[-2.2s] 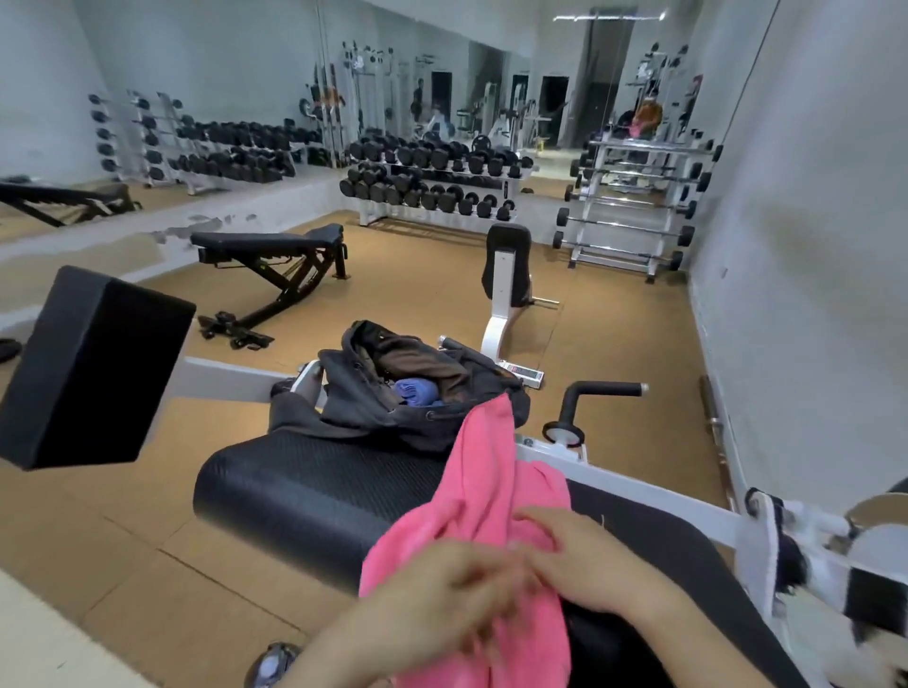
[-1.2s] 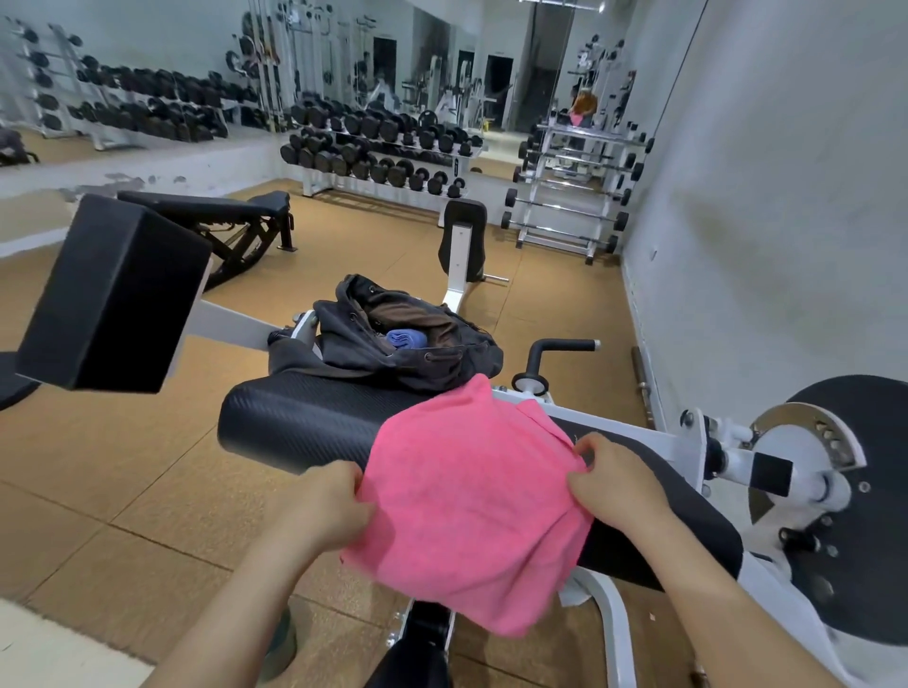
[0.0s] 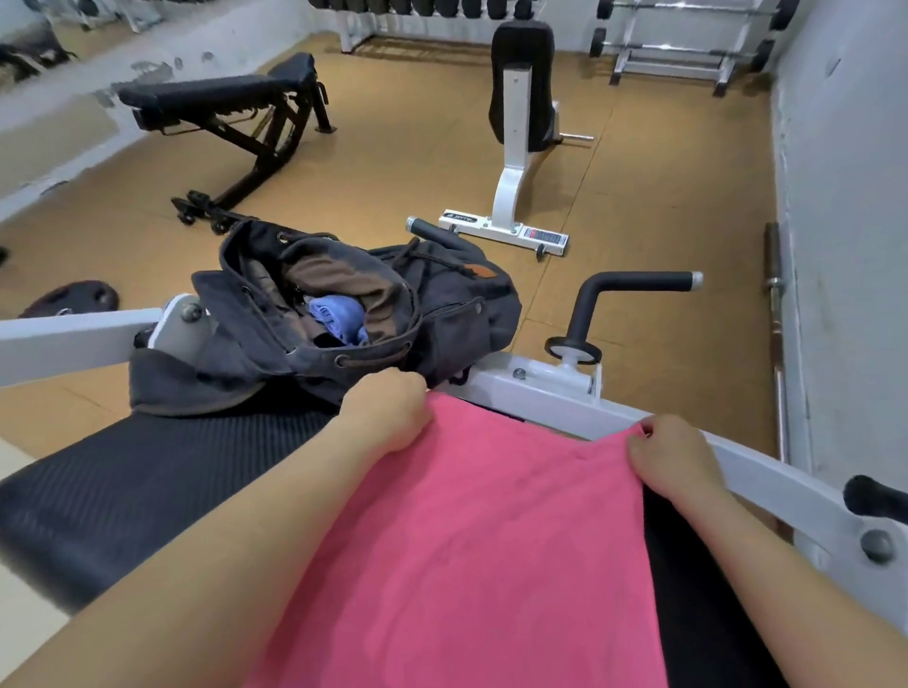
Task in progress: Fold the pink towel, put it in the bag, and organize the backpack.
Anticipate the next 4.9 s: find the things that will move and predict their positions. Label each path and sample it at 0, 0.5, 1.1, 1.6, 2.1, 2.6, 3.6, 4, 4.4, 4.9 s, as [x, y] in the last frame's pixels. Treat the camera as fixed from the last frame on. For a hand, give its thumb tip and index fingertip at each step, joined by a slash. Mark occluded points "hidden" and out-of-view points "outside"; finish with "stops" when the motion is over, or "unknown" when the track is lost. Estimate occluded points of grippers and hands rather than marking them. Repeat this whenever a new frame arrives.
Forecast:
pink towel: [490, 553] [487, 566] outside outside outside outside hidden outside [488, 560] [506, 536]
left hand: [427, 400]/[411, 401] [409, 389]/[417, 389] [171, 658]/[157, 661] outside outside outside outside outside [377, 406]/[357, 441] [408, 385]/[398, 386]
right hand: [641, 437]/[632, 454] [639, 430]/[657, 419] [568, 633]/[551, 610] outside outside outside unknown

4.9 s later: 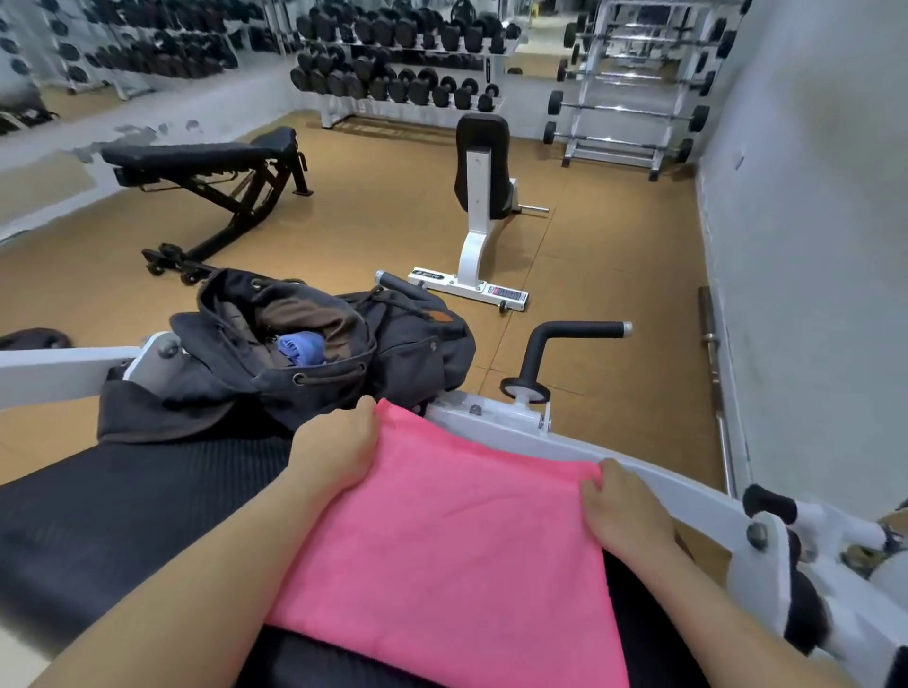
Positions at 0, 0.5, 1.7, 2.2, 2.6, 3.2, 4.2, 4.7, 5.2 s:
pink towel: [461, 553] [458, 557] outside hidden hidden hidden outside outside outside
left hand: [373, 415]/[364, 417] [376, 420]/[379, 412] outside unknown
right hand: [593, 469]/[596, 484] [566, 471]/[571, 470] outside/[363, 613] unknown

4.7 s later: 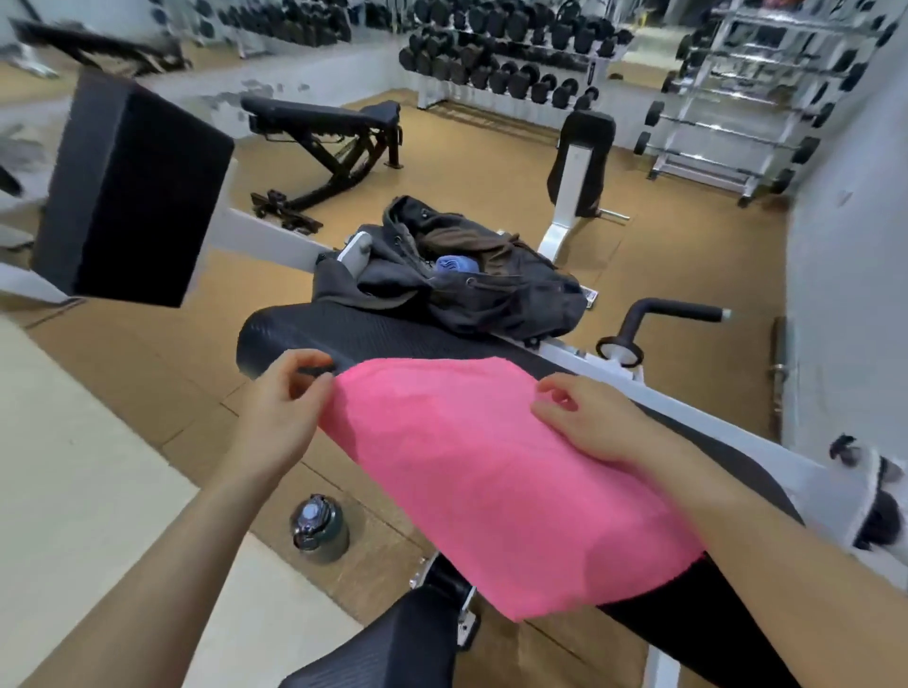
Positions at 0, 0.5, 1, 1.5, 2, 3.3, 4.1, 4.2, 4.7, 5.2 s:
pink towel: [497, 482] [480, 488] [476, 437] [462, 432] [459, 431] [462, 430] [491, 308] [489, 230] [451, 310] [446, 401]
left hand: [332, 375]/[333, 364] [288, 402]/[313, 402] [325, 354]/[335, 366] [418, 314]/[429, 313] [429, 315]/[432, 315] [427, 317]/[426, 323] [356, 130]/[353, 167] [331, 56]/[340, 94] [318, 300]/[332, 324] [341, 501]/[363, 475]
right hand: [532, 403]/[535, 395] [522, 407]/[521, 386] [479, 329]/[478, 335] [446, 344]/[445, 348] [447, 341]/[442, 343] [534, 384]/[556, 397] [565, 159]/[568, 174] [576, 85]/[584, 100] [584, 353]/[586, 361] [594, 462]/[572, 456]

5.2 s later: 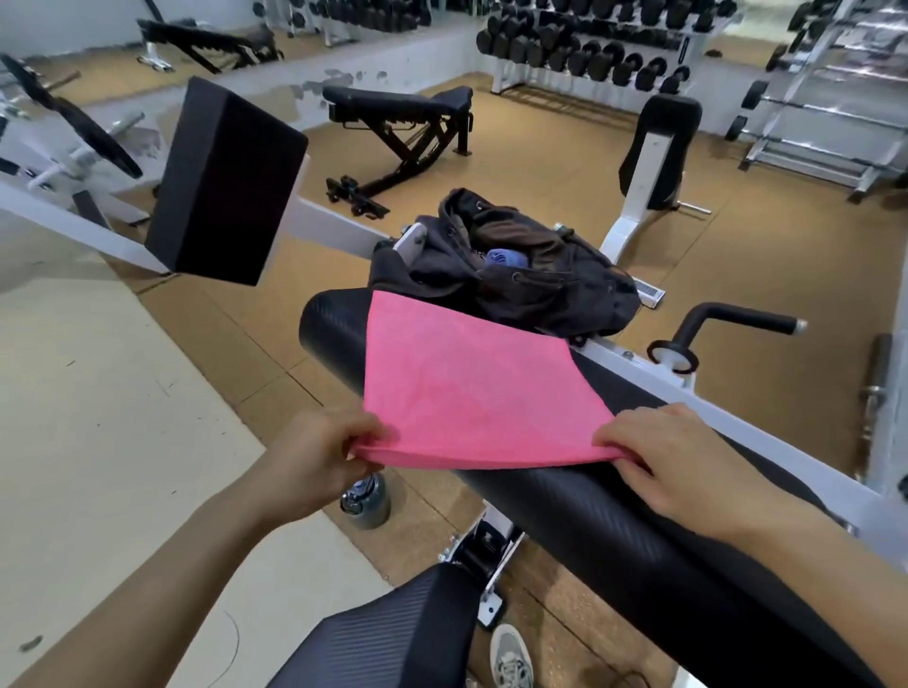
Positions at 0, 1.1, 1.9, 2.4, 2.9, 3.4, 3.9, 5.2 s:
pink towel: [475, 390] [479, 371] [474, 376] [481, 367] [467, 352] [364, 372] [400, 359] [402, 357]
left hand: [374, 469]/[394, 449] [388, 318]/[382, 325] [379, 306]/[366, 302] [383, 292]/[368, 296] [405, 340]/[426, 329] [264, 401]/[256, 361] [403, 294]/[382, 232] [414, 457]/[419, 360]
right hand: [615, 463]/[593, 455] [555, 350]/[547, 344] [550, 347]/[543, 348] [554, 353]/[562, 351] [504, 325]/[501, 309] [377, 362]/[377, 322] [407, 285]/[387, 302] [442, 343]/[443, 321]

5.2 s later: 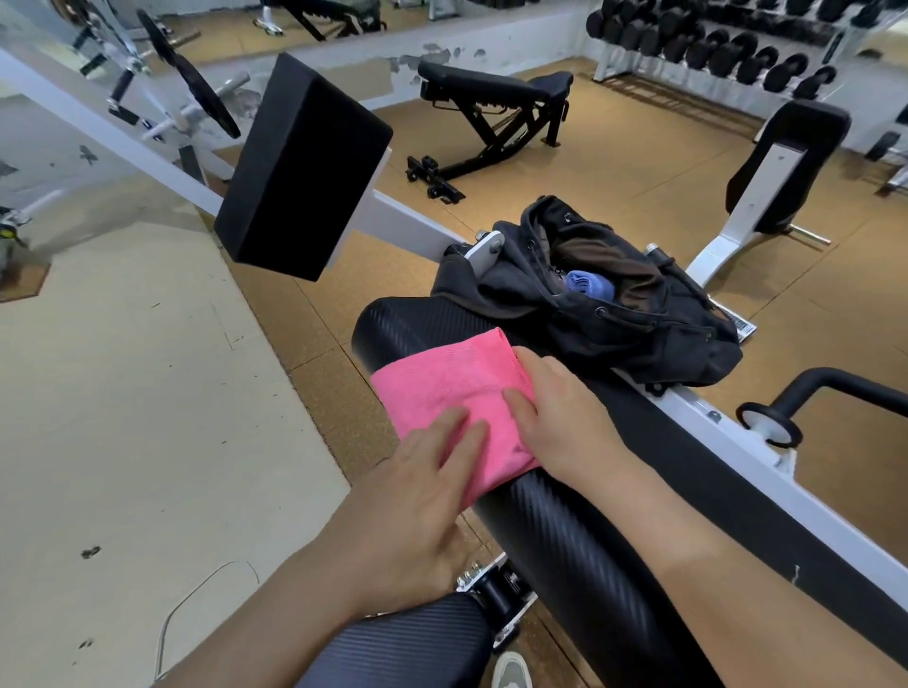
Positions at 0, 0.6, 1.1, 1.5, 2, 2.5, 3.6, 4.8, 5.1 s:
pink towel: [457, 397] [528, 359] [636, 382] [688, 388] [486, 536] hidden [721, 175] [640, 255] [653, 236]
dark gray canvas backpack: [590, 298] [590, 298] [590, 298] [590, 298] [590, 298] [590, 298] [618, 309] [609, 304] [624, 286]
left hand: [453, 524]/[476, 408] [486, 390]/[483, 382] [489, 475]/[506, 429] [461, 403]/[442, 397] [470, 497]/[481, 410] [390, 441]/[425, 466] [544, 279]/[578, 229] [575, 292]/[595, 291] [595, 293]/[635, 286]
right hand: [505, 386]/[509, 357] [480, 467]/[478, 363] [588, 475]/[561, 443] [570, 406]/[589, 372] [510, 484]/[534, 393] [521, 560]/[514, 507] [628, 263]/[633, 286] [643, 290]/[644, 295] [699, 244]/[707, 232]

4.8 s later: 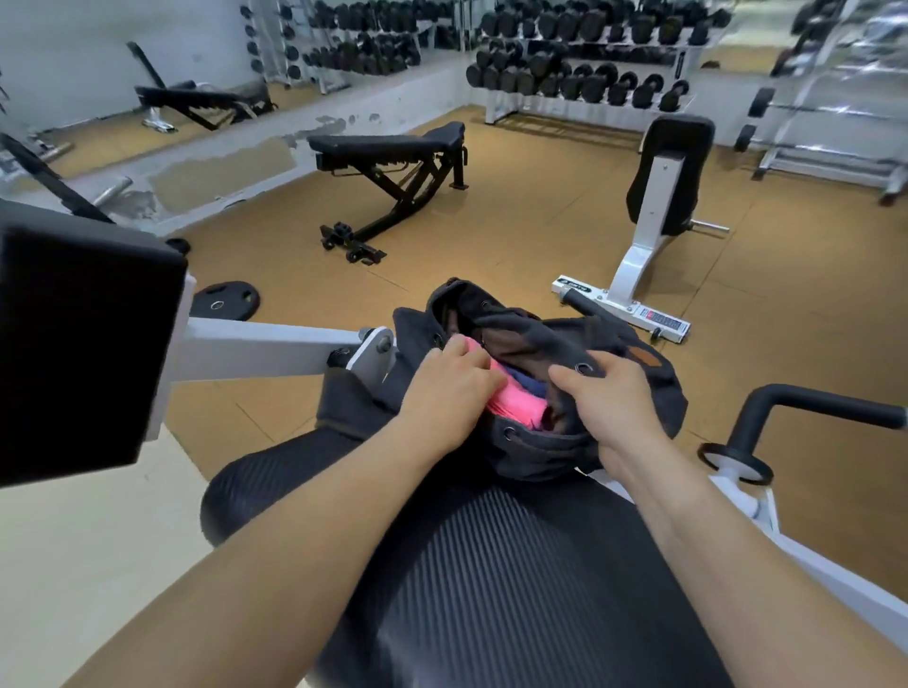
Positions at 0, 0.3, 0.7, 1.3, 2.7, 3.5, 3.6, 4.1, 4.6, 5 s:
pink towel: [511, 397] [505, 402] [575, 393] [568, 340] [568, 340] hidden hidden hidden hidden hidden
dark gray canvas backpack: [525, 386] [531, 373] [538, 390] [553, 384] [556, 381] [537, 387] [536, 385] [522, 386] [534, 383] [542, 378]
left hand: [482, 384]/[505, 375] [501, 389]/[543, 373] [516, 384]/[520, 375] [478, 364]/[472, 361] [554, 313]/[529, 328] [500, 322]/[482, 346] [495, 326]/[476, 350] [407, 343]/[407, 311] [323, 391]/[334, 360] [390, 353]/[376, 392]
right hand: [554, 373]/[557, 375] [595, 326]/[599, 314] [606, 413]/[621, 379] [576, 338]/[580, 340] [572, 273]/[579, 302] [506, 332]/[489, 303] [492, 335]/[482, 341] [532, 295]/[522, 307] [427, 459]/[403, 412] [411, 426]/[396, 390]

